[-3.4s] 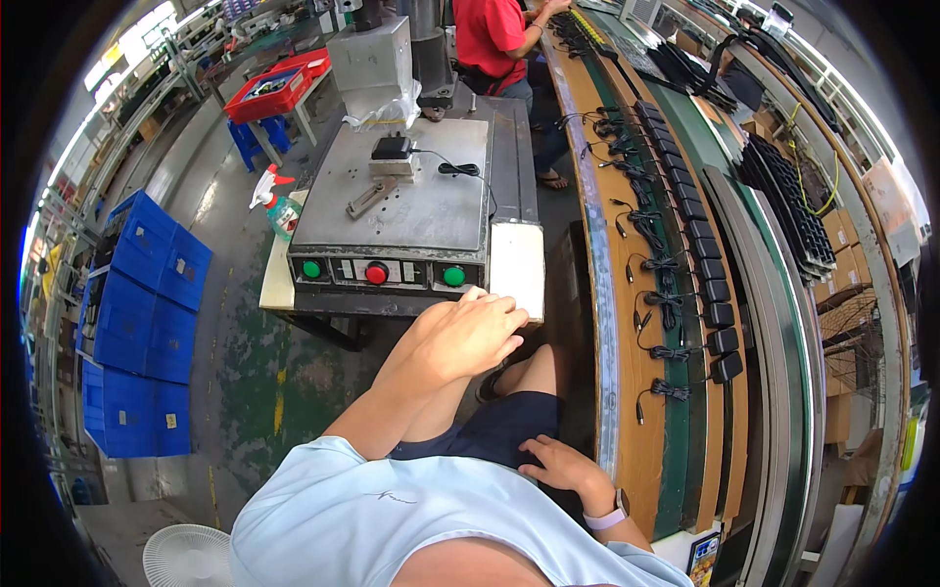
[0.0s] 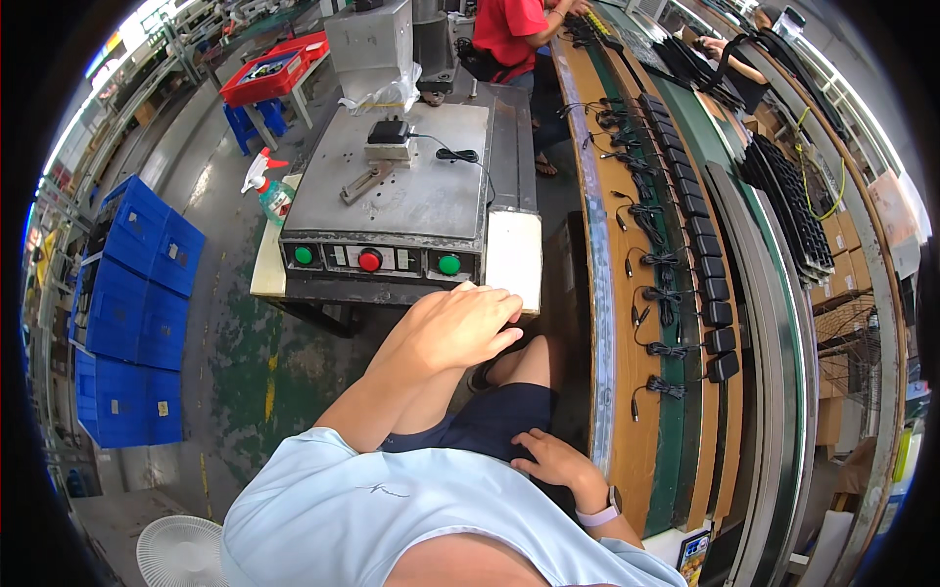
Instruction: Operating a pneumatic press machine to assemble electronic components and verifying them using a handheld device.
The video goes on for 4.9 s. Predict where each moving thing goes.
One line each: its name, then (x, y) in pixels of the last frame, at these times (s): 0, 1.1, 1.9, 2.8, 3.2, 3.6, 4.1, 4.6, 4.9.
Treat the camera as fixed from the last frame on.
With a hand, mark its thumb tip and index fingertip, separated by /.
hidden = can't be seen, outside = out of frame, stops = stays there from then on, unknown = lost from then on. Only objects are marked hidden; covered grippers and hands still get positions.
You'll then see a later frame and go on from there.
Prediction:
black power adapter with cable: (389, 131) (389, 131) (389, 131) (389, 131) (389, 131) (389, 131) (391, 133) (319, 176) (291, 299)
black power adapter with cable: (723, 367) (723, 367) (723, 367) (723, 367) (723, 362) (750, 293) (487, 138) (439, 124) (379, 138)
right hand: (517, 463)/(517, 444) (516, 464)/(517, 444) (517, 463)/(519, 443) (514, 456)/(512, 440) (701, 362)/(732, 355) (729, 316)/(755, 262) (495, 160)/(493, 121) (444, 134)/(449, 108) (396, 158)/(380, 122)

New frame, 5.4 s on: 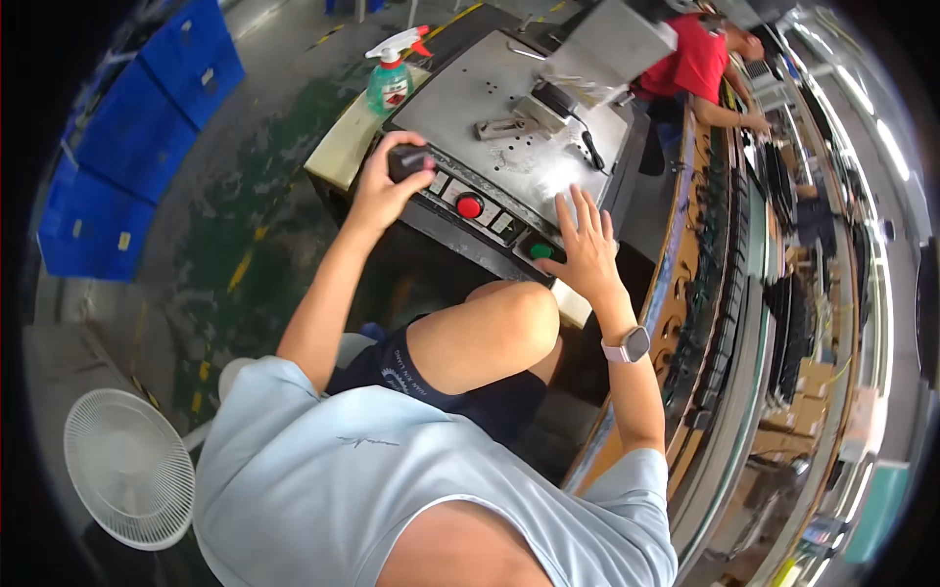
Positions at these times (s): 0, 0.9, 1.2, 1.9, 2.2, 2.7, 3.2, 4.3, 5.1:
black power adapter with cable: (554, 98) (554, 98) (554, 98) (378, 187) (387, 171) (724, 266) hidden hidden hidden
black power adapter with cable: (696, 417) (698, 412) (761, 389) (545, 92) (554, 98) hidden hidden (441, 127) (610, 181)
black power adapter with cable: (705, 398) (705, 398) (705, 398) (705, 398) (705, 398) (705, 398) (700, 388) (559, 103) hidden
left hand: (433, 175)/(426, 144) (464, 195)/(474, 190) (532, 100)/(535, 70) (379, 183)/(385, 156) (397, 181)/(398, 155) (560, 213)/(577, 176) (472, 202)/(484, 198) (418, 131)/(455, 82) (582, 159)/(588, 131)
right hand: (548, 260)/(561, 192) (686, 408)/(702, 417) (745, 388)/(772, 376) (536, 111)/(544, 78) (542, 256)/(547, 181) (708, 300)/(723, 292) (691, 381)/(706, 397) (563, 111)/(577, 85) (587, 198)/(579, 195)

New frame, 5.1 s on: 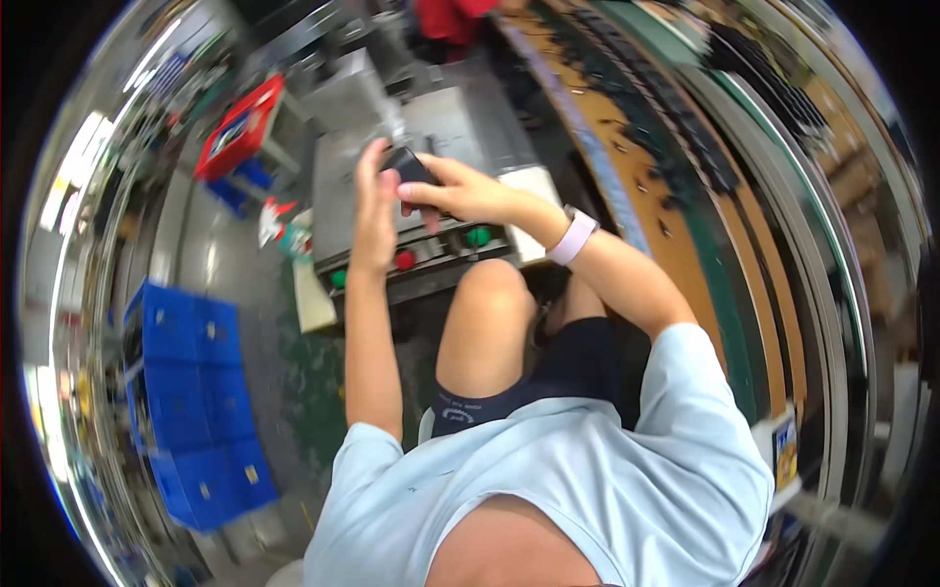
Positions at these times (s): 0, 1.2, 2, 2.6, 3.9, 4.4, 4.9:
black power adapter with cable: hidden (374, 134) (349, 282) (779, 143) hidden hidden hidden
black power adapter with cable: (724, 181) (537, 71) (374, 144) hidden (353, 299) (347, 258) (777, 126)
black power adapter with cable: (714, 160) (714, 160) (714, 160) (714, 160) (360, 148) (366, 150) hidden
left hand: (387, 177)/(387, 150) (358, 151)/(345, 124) (364, 275)/(346, 261) (403, 290)/(422, 275) (340, 296)/(338, 279) (369, 255)/(350, 239) (403, 294)/(417, 278)
right hand: (405, 197)/(413, 196) (548, 88)/(544, 60) (477, 239)/(431, 190) (770, 149)/(785, 151) (385, 159)/(363, 140) (452, 253)/(418, 198) (774, 133)/(784, 126)

